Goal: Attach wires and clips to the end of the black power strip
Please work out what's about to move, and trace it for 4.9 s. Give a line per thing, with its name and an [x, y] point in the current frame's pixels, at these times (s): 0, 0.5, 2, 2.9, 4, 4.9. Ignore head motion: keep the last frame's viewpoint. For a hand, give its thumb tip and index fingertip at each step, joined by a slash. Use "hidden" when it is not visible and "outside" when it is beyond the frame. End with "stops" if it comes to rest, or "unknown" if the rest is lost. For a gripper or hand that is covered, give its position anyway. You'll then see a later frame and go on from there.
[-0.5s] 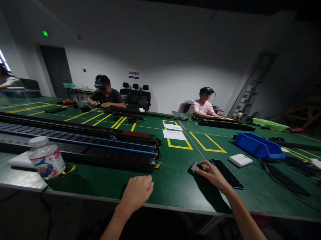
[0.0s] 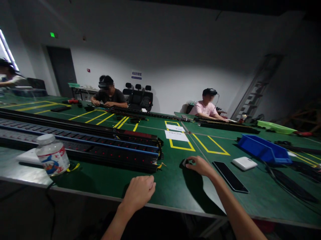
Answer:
black plastic end cap: hidden [162, 158] hidden [185, 162] hidden hidden
right hand: [186, 164]/[186, 160] [165, 152]/[162, 152] unknown

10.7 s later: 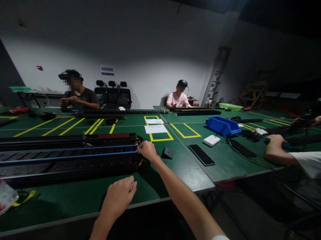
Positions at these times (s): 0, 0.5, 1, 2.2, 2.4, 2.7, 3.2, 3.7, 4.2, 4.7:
right hand: [139, 148]/[141, 150] [139, 148]/[141, 150] [143, 150]/[140, 150] [141, 149]/[142, 149] [141, 149]/[141, 149] [140, 147]/[141, 149] [143, 150]/[140, 150] [143, 150]/[140, 149] [144, 151]/[141, 149] [163, 150]/[161, 147]

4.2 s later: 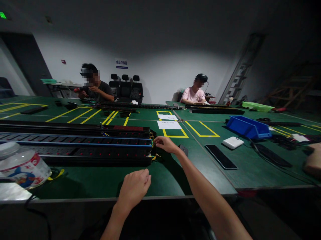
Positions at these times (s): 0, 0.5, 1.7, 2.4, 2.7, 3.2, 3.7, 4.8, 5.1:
black plastic end cap: hidden hidden [182, 148] [188, 144] [188, 144] [190, 140] [182, 136] [160, 145] [160, 146]
left hand: [148, 176]/[146, 182] [148, 176]/[146, 182] [148, 176]/[145, 183] [148, 175]/[145, 183] [148, 175]/[145, 183] [149, 175]/[145, 183] [151, 164]/[147, 170] [150, 140]/[148, 143] [153, 143]/[152, 142]
right hand: [157, 145]/[154, 142] [177, 146]/[175, 143] [181, 152]/[180, 145] [190, 138]/[187, 138] [189, 139]/[188, 140] [189, 141]/[191, 138] [181, 135]/[181, 133] [162, 145]/[159, 140] [164, 146]/[157, 139]

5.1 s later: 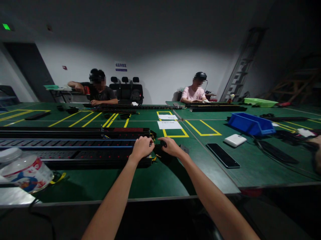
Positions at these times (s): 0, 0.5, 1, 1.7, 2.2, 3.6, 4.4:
right hand: [164, 147]/[157, 140] [163, 146]/[159, 141] [161, 148]/[157, 147] [159, 146]/[156, 145] [159, 143]/[159, 148] [156, 143]/[155, 147] [158, 142]/[156, 147]

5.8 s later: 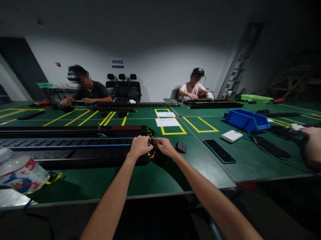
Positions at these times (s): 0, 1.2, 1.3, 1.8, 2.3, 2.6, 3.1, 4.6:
left hand: [151, 145]/[150, 142] [148, 140]/[150, 141] [148, 140]/[150, 141] [148, 140]/[151, 141] [149, 140]/[150, 139] [149, 141]/[151, 140] [148, 140]/[151, 140] [151, 141]/[148, 132]

